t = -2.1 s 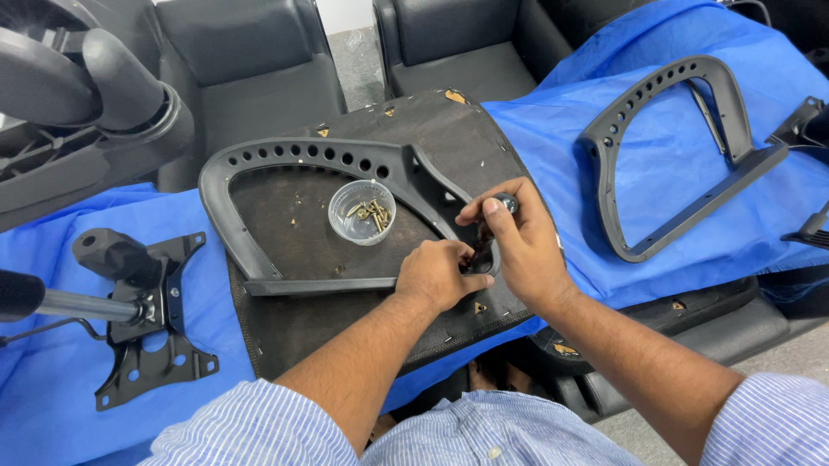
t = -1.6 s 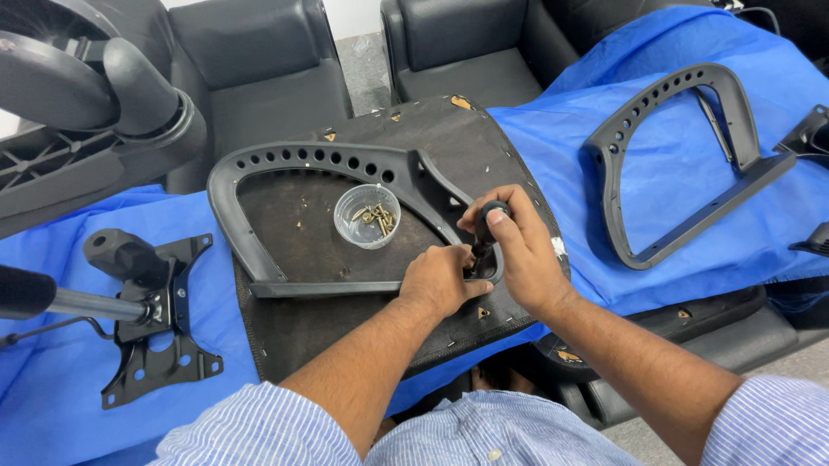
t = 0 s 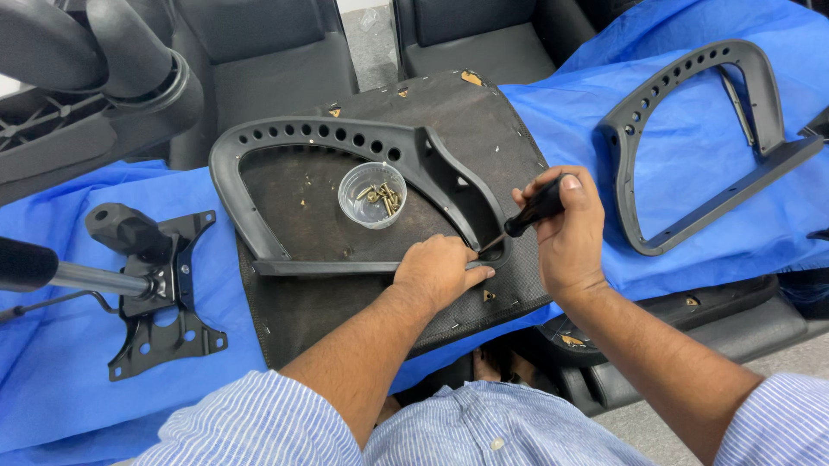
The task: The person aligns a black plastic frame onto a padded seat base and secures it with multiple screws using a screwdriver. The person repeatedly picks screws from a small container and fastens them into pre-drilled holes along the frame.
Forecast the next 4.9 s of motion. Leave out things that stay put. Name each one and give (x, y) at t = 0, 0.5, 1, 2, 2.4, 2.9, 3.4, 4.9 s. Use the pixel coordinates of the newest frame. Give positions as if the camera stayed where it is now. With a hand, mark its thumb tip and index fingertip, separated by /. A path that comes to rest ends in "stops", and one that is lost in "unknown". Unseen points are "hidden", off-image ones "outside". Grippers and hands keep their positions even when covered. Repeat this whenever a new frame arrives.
black-handled screwdriver: (526, 216) (510, 208) (514, 215) (525, 229) (522, 233) (520, 235) (519, 222) (516, 217)
left hand: (494, 275)/(470, 266) (492, 277)/(461, 265) (468, 278)/(452, 259) (465, 279)/(454, 257) (469, 278)/(461, 260) stops
right hand: (572, 179)/(545, 182) (528, 176)/(515, 169) (518, 224)/(520, 203) (533, 240)/(534, 207) (523, 245)/(552, 221) (522, 248)/(552, 222) (515, 204)/(516, 214) (544, 179)/(518, 182)

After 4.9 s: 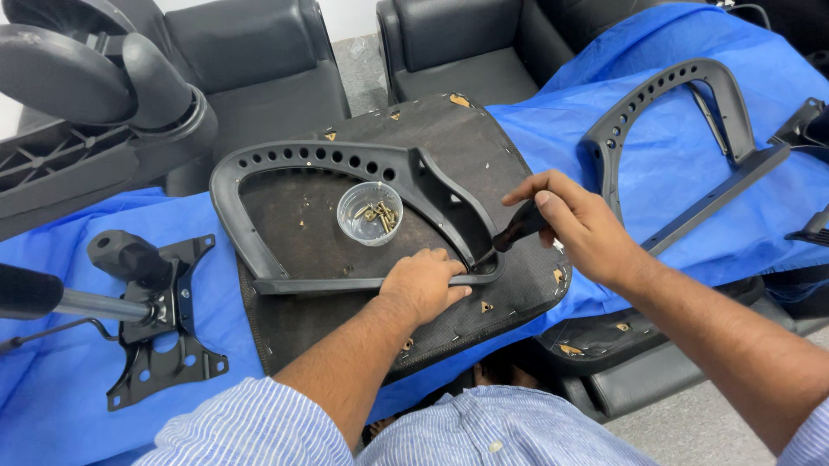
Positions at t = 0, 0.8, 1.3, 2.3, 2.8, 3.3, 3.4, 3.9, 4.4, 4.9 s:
left hand: (469, 294)/(458, 274) (472, 286)/(448, 274) (473, 288)/(449, 275) (475, 287)/(449, 276) (477, 290)/(449, 278) (477, 289)/(450, 276) (477, 288)/(450, 275) (486, 271)/(438, 277) (463, 274)/(453, 290) (473, 276)/(470, 283)
right hand: (540, 196)/(514, 198) (525, 203)/(505, 201) (520, 229)/(530, 207) (492, 237)/(504, 220) (502, 247)/(502, 217) (518, 254)/(518, 228) (519, 257)/(511, 233) (518, 252)/(518, 227) (515, 251)/(517, 225) (516, 258)/(513, 229)

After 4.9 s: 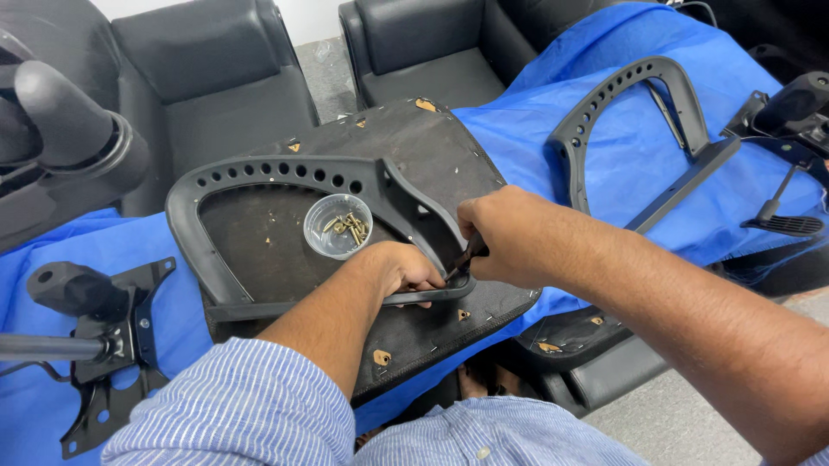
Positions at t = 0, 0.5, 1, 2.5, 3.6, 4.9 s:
black-handled screwdriver: (470, 251) (468, 257) (467, 254) (469, 257) (459, 248) (456, 242)
left hand: (445, 283)/(442, 291) (440, 261)/(441, 278) (439, 255)/(441, 264) (431, 260)/(422, 278) stops
right hand: (480, 269)/(476, 239) (483, 271)/(481, 242) (485, 266)/(479, 240) (482, 269)/(480, 244) (478, 255)/(455, 238) (468, 252)/(455, 235)

